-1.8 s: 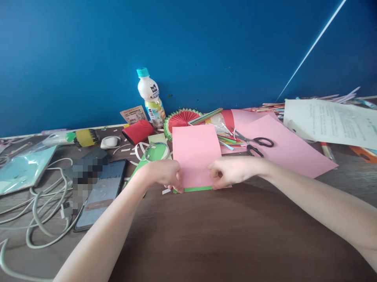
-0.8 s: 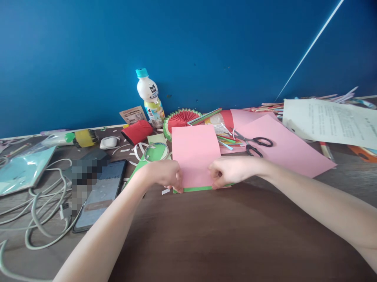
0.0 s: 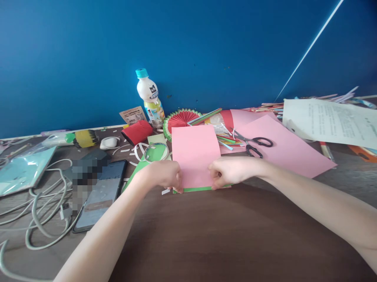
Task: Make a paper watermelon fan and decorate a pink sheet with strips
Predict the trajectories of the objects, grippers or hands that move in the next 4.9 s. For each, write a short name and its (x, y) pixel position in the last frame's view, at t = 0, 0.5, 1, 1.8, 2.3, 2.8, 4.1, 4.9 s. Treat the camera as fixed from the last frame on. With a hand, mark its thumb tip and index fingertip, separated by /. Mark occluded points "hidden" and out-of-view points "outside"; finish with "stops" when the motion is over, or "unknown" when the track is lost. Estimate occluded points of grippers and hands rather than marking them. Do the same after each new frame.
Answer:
left hand: (182, 193)/(176, 192) (182, 192)/(173, 194) (182, 193)/(170, 194) (178, 193)/(168, 194) (192, 180)/(189, 182) (197, 187)/(194, 185) (187, 191)/(189, 190) (187, 191)/(188, 189)
right hand: (212, 190)/(225, 183) (213, 189)/(224, 184) (213, 189)/(227, 183) (213, 189)/(228, 184) (214, 190)/(228, 185) (220, 183)/(230, 181) (219, 187)/(230, 185) (218, 187)/(230, 182)

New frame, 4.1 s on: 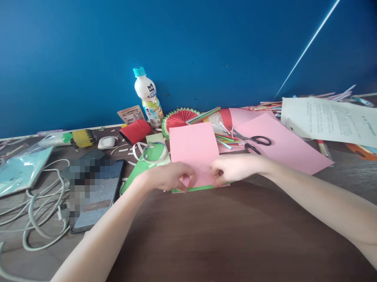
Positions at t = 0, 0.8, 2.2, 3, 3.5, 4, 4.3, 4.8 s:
pink sheet with green edge: (195, 154) (195, 155) (195, 155) (195, 155) (195, 154) (195, 154) (193, 154) (188, 152)
green paper strip: (201, 188) (202, 188) (205, 188) (205, 187) (205, 187) (205, 187) (203, 186) (211, 179)
left hand: (185, 190)/(188, 189) (185, 190)/(187, 189) (185, 190)/(186, 189) (185, 191)/(186, 189) (184, 191)/(186, 189) (185, 190)/(186, 189) (186, 186)/(188, 188) (215, 187)/(205, 177)
right hand: (217, 186)/(228, 184) (216, 186)/(228, 181) (220, 187)/(234, 181) (227, 184)/(238, 178) (228, 184)/(238, 181) (229, 184)/(239, 181) (233, 180)/(235, 181) (227, 174)/(229, 176)

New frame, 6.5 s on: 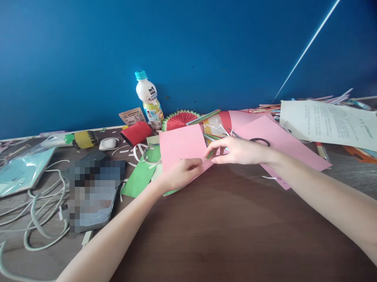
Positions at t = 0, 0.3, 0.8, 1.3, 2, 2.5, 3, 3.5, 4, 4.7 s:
left hand: (204, 167)/(193, 175) (204, 168)/(198, 174) (202, 166)/(199, 173) (202, 165)/(201, 172) (203, 165)/(203, 172) (199, 162)/(203, 169) stops
right hand: (212, 161)/(206, 160) (211, 163)/(209, 165) (208, 168)/(204, 169) (209, 164)/(206, 168) (208, 164)/(205, 169) (206, 161)/(205, 169) (205, 161)/(204, 167) stops

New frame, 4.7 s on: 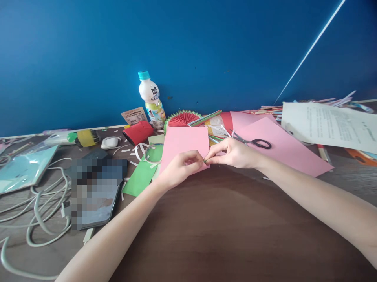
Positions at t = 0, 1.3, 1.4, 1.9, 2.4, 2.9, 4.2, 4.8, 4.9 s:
pink sheet with green edge: (186, 149) (187, 156) (187, 157) (187, 156) (188, 156) (188, 157) (192, 161) (205, 170) (210, 170)
green paper strip: hidden (222, 180) (223, 181) (222, 182) (221, 182) hidden (206, 192) stops
left hand: (205, 162)/(202, 168) (220, 185)/(221, 176) (220, 185)/(222, 176) (215, 182)/(223, 176) (216, 183)/(224, 176) (225, 197)/(231, 180) (163, 148)/(158, 134) (188, 173)/(203, 169) (193, 178)/(208, 175)
right hand: (206, 164)/(205, 165) (222, 131)/(221, 130) (220, 133)/(219, 131) (222, 135)/(216, 136) (219, 135)/(218, 132) (221, 132)/(221, 132) (228, 120)/(228, 122) (232, 127)/(225, 128) (230, 127)/(224, 129)

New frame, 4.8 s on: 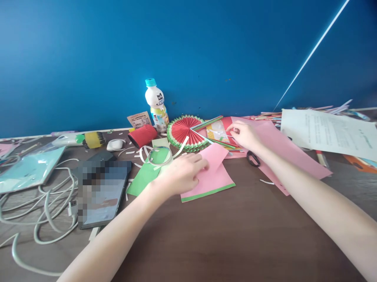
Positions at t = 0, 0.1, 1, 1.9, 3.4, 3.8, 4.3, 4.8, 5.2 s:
pink sheet with green edge: (207, 172) (212, 172) (211, 172) (203, 166) (199, 166) stops
long pale paper strip: (181, 147) (181, 147) (182, 145) (198, 102) (190, 173) (200, 173) stops
short piece of white tape: hidden hidden hidden hidden hidden (186, 140) (189, 143) (193, 151) (193, 150)
left hand: (191, 175)/(205, 171) (196, 180)/(210, 177) (199, 180)/(209, 178) (184, 157)/(189, 150) (166, 138)/(164, 139) (185, 149)/(183, 149) (189, 155)/(190, 152) (193, 156)/(195, 161) (187, 157)/(190, 166)
right hand: (233, 132)/(227, 133) (232, 132)/(226, 133) (199, 146)/(188, 135) (216, 121)/(212, 95) (197, 169)/(183, 173) (201, 150)/(195, 139) (198, 158)/(191, 145) (199, 153)/(199, 153) (199, 152)/(201, 152)

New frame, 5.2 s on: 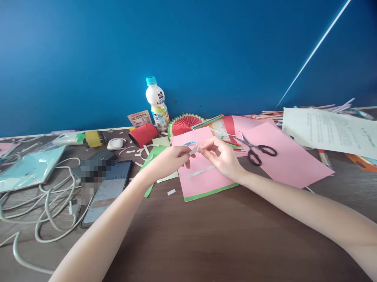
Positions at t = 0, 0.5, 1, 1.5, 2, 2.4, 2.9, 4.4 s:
short piece of white tape: (194, 149) (196, 146) (192, 146) (194, 143) (189, 149) (194, 167) (195, 155) (185, 140)
left hand: (188, 156)/(191, 164) (182, 149)/(187, 156) (182, 145)/(189, 148) (182, 143)/(185, 150) (182, 144)/(188, 148) (165, 147)/(165, 153) (191, 157)/(195, 163) (189, 146)/(184, 148)
right hand: (200, 151)/(202, 151) (207, 141)/(211, 141) (205, 150)/(206, 150) (206, 144)/(209, 144) (203, 161)/(202, 162) (199, 162)/(199, 162) (203, 152)/(200, 148) unknown

